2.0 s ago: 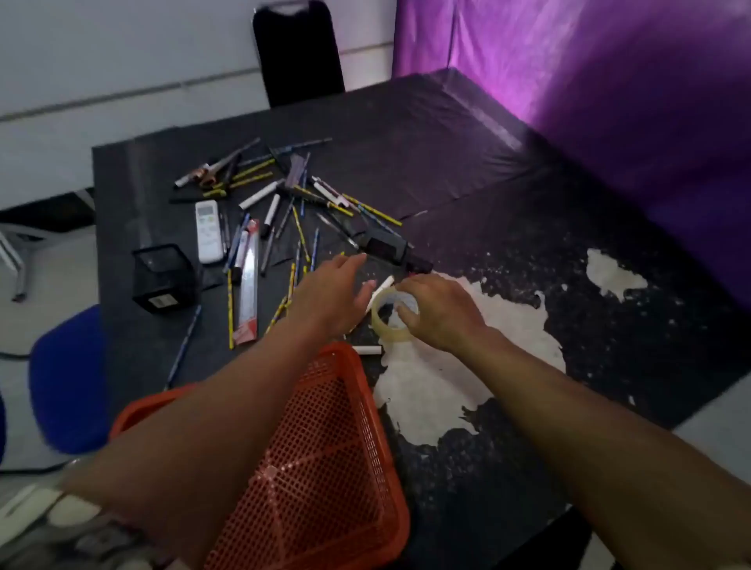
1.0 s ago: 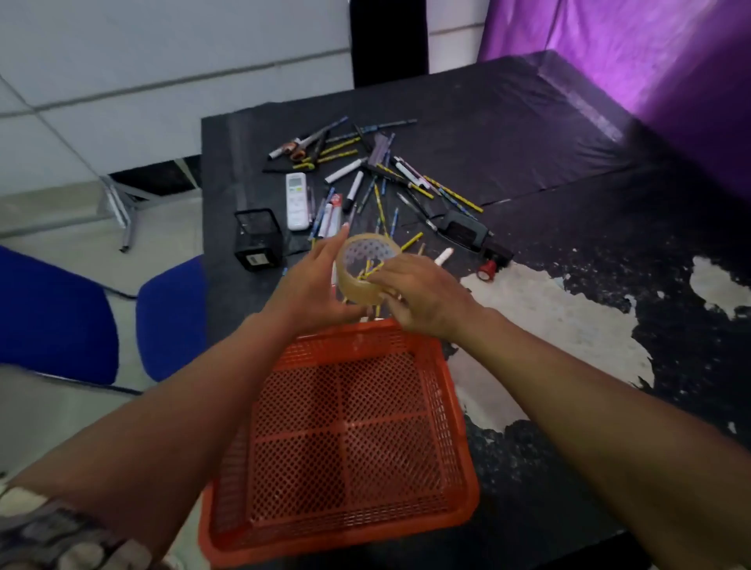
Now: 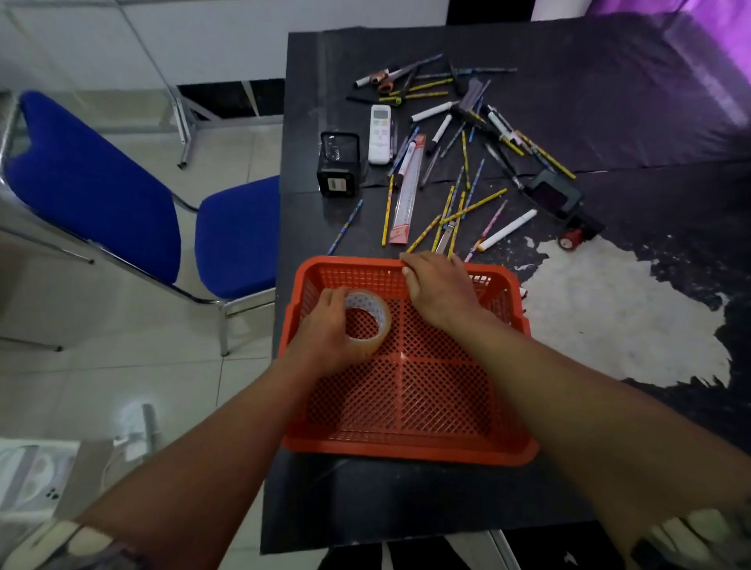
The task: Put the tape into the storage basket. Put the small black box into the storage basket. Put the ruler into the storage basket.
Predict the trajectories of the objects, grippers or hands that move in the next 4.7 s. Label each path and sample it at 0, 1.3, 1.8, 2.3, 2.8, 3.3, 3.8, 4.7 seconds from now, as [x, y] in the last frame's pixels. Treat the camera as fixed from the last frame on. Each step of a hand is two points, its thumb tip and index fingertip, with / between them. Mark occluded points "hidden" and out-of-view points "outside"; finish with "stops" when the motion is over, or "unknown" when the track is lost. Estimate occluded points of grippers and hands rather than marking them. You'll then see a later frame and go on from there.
roll of clear tape: [363, 322] [347, 313] stops
small black mesh box: [339, 163] [336, 152] [339, 161] [348, 242] [344, 366] [342, 382] [345, 391] [345, 391]
long ruler in red-ended sleeve: [407, 190] [407, 190] [407, 190] [407, 190] [407, 190] [407, 190] [407, 190] [414, 168]
left hand: [383, 342]/[350, 285] [297, 159]/[294, 153] [308, 130]/[294, 137] [354, 205]/[336, 202] [362, 381]/[344, 312] [380, 398]/[362, 313] [386, 239]/[380, 216] [390, 224]/[389, 184]
right hand: [406, 265]/[403, 250] [310, 165]/[357, 144] [321, 184]/[358, 146] [380, 232]/[388, 209] [394, 268]/[393, 251] [397, 267]/[394, 251] [407, 236]/[407, 229] [414, 191]/[414, 195]

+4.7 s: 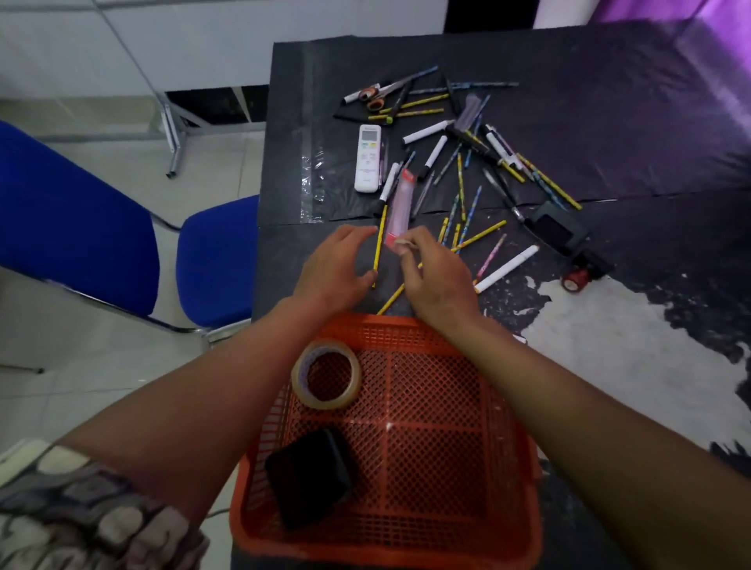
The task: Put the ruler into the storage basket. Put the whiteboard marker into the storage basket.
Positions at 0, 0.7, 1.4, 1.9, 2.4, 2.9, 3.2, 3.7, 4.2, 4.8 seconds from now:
long ruler in red-ended sleeve: [400, 209] [430, 283] [353, 453] [366, 520] [370, 508] [383, 519] stops
white marker: hidden hidden [521, 351] [521, 351] [521, 351] [521, 351] [521, 351] [508, 337] [500, 299] [474, 367]
left hand: [374, 274]/[372, 228] [406, 311]/[418, 272] [428, 512]/[398, 499] [423, 560]/[435, 526] [442, 531]/[440, 509] [475, 452]/[467, 421] [491, 385]/[489, 351] [492, 314]/[482, 299] [484, 284]/[457, 266] [488, 320]/[485, 313]
right hand: [398, 244]/[399, 247] [537, 303]/[524, 306] [540, 441]/[524, 426] [531, 449]/[502, 438] [531, 451]/[499, 441] [541, 431]/[548, 406] [544, 393]/[544, 369] [516, 342]/[510, 326] [516, 322]/[516, 310] [529, 355]/[533, 334]

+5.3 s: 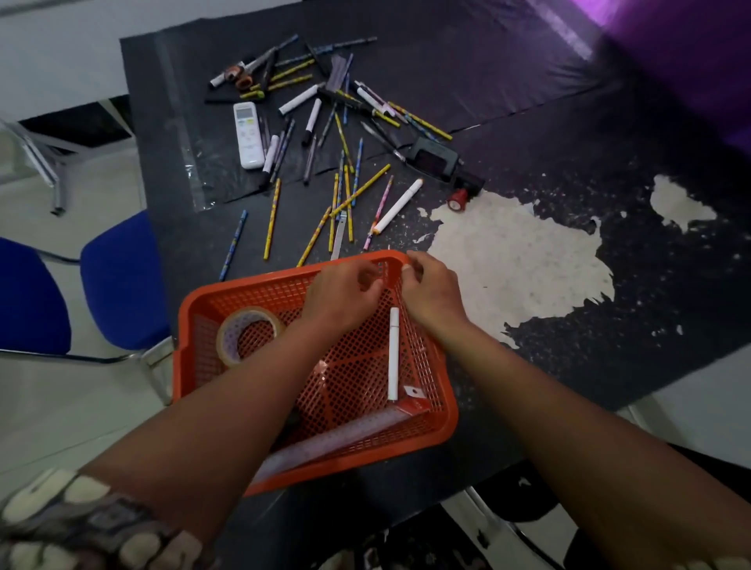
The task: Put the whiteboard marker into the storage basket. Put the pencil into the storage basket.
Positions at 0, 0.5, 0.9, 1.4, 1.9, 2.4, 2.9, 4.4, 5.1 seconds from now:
white marker with orange ends: [398, 207] [399, 204] [411, 221] [376, 186] [365, 280] [381, 344] stops
pink pencil: [378, 213] [378, 213] [378, 213] [378, 213] [378, 213] [378, 213] [379, 212] [354, 341] [373, 353]
left hand: [381, 279]/[377, 271] [372, 214]/[362, 207] [366, 217]/[355, 207] [379, 204]/[370, 185] [376, 289]/[365, 288] [373, 281]/[364, 282] [345, 221]/[339, 218] [353, 308]/[350, 309] [287, 236]/[284, 236]
right hand: [410, 263]/[404, 256] [392, 221]/[382, 216] [388, 227]/[380, 218] [375, 152]/[375, 149] [391, 250]/[386, 244] [385, 233]/[381, 244] [363, 222]/[384, 219] [371, 255]/[368, 251] [318, 235]/[312, 233]

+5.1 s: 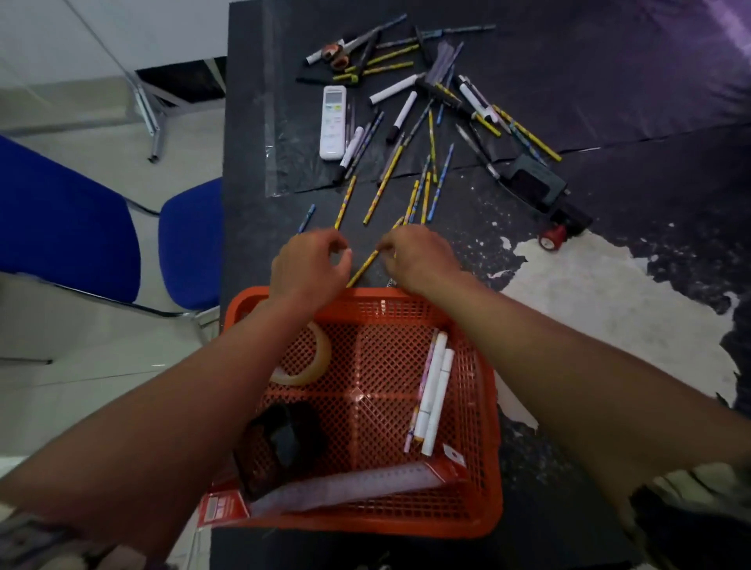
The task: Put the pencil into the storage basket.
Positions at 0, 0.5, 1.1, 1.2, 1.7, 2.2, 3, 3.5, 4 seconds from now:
yellow patterned pencil: [374, 254] [360, 253] [396, 196] [398, 198] [391, 329] [415, 384] stops
blue patterned pencil: [306, 219] [306, 219] [306, 219] [306, 219] [306, 219] [306, 219] [287, 240] [303, 217] [408, 304]
left hand: [350, 250]/[347, 247] [328, 235]/[316, 219] [391, 216]/[376, 200] [404, 222]/[394, 219] [401, 337]/[390, 347] [343, 267]/[340, 273] [252, 241]/[251, 233] [293, 167]/[300, 188] [417, 252]/[411, 270]
right hand: [383, 252]/[377, 246] [351, 254]/[350, 253] [396, 176]/[399, 178] [398, 182]/[399, 186] [426, 286]/[425, 288] [371, 274]/[376, 263] [284, 235]/[307, 230] [308, 224]/[308, 230] [453, 277]/[453, 262]

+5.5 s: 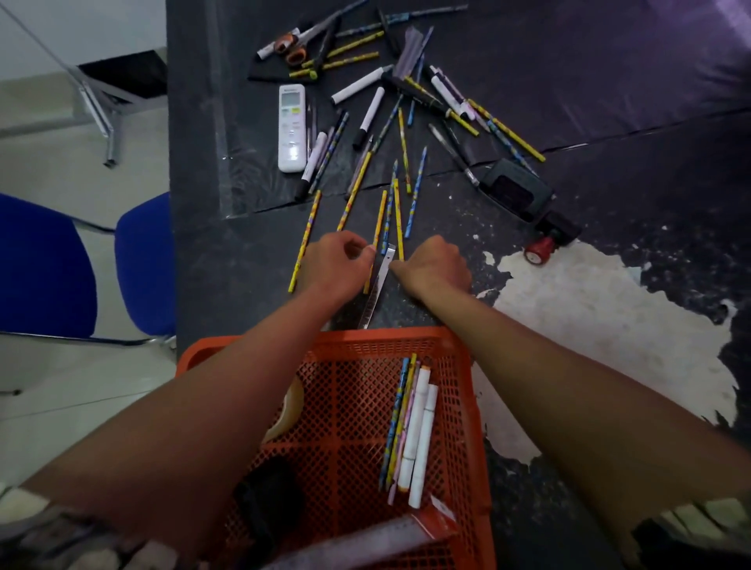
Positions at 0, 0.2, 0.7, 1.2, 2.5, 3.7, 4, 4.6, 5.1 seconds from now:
yellow patterned pencil: [399, 224] [401, 207] [389, 292] [382, 417] [356, 431] stops
small steel ruler: [378, 288] [378, 288] [378, 288] [378, 288] [387, 271] [384, 421] [379, 434] stops
left hand: [372, 244]/[368, 250] [386, 210]/[379, 223] [387, 251]/[387, 259] [389, 387]/[377, 404] [382, 255]/[369, 239] [383, 407]/[383, 425] [377, 404]/[375, 415] [338, 292]/[335, 284] [328, 262]/[327, 263]
right hand: [388, 258]/[413, 264] [397, 258]/[411, 278] [424, 314]/[419, 308] [428, 330]/[421, 318] [412, 220]/[410, 223] [441, 342]/[437, 320] [434, 347]/[437, 324] [360, 278]/[383, 280] [368, 273]/[386, 270]

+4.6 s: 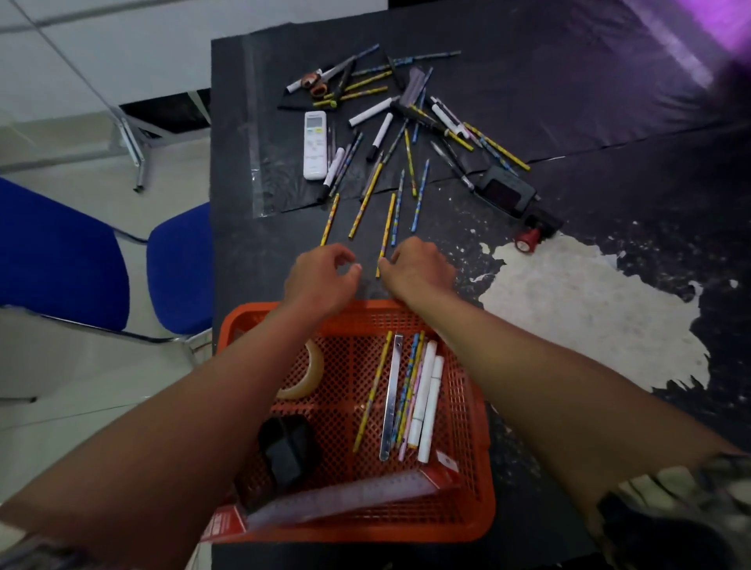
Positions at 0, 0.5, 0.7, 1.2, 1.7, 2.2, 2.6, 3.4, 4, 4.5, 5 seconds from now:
yellow-orange patterned pencil: [385, 235] [384, 235] [378, 218] [372, 256] [376, 366] [382, 400] stops
blue patterned pencil: [398, 207] [398, 207] [398, 207] [398, 207] [398, 207] [398, 207] [399, 199] [385, 252] [383, 372] [388, 380] [388, 380]
left hand: [358, 265]/[354, 260] [348, 246]/[346, 248] [356, 226]/[353, 234] [364, 229]/[362, 230] [387, 343]/[385, 355] [377, 258]/[363, 269] [378, 230]/[374, 218] [384, 214]/[378, 207] [396, 328]/[384, 342] [402, 286]/[385, 303] [395, 222]/[388, 209]
right hand: [376, 256]/[395, 260] [381, 258]/[396, 257] [369, 249]/[381, 262] [396, 282]/[395, 286] [406, 302]/[400, 296] [397, 237]/[403, 244] [390, 224]/[404, 224] [406, 272]/[405, 278] [420, 288]/[424, 306] [413, 222]/[424, 228] [420, 210]/[428, 211]

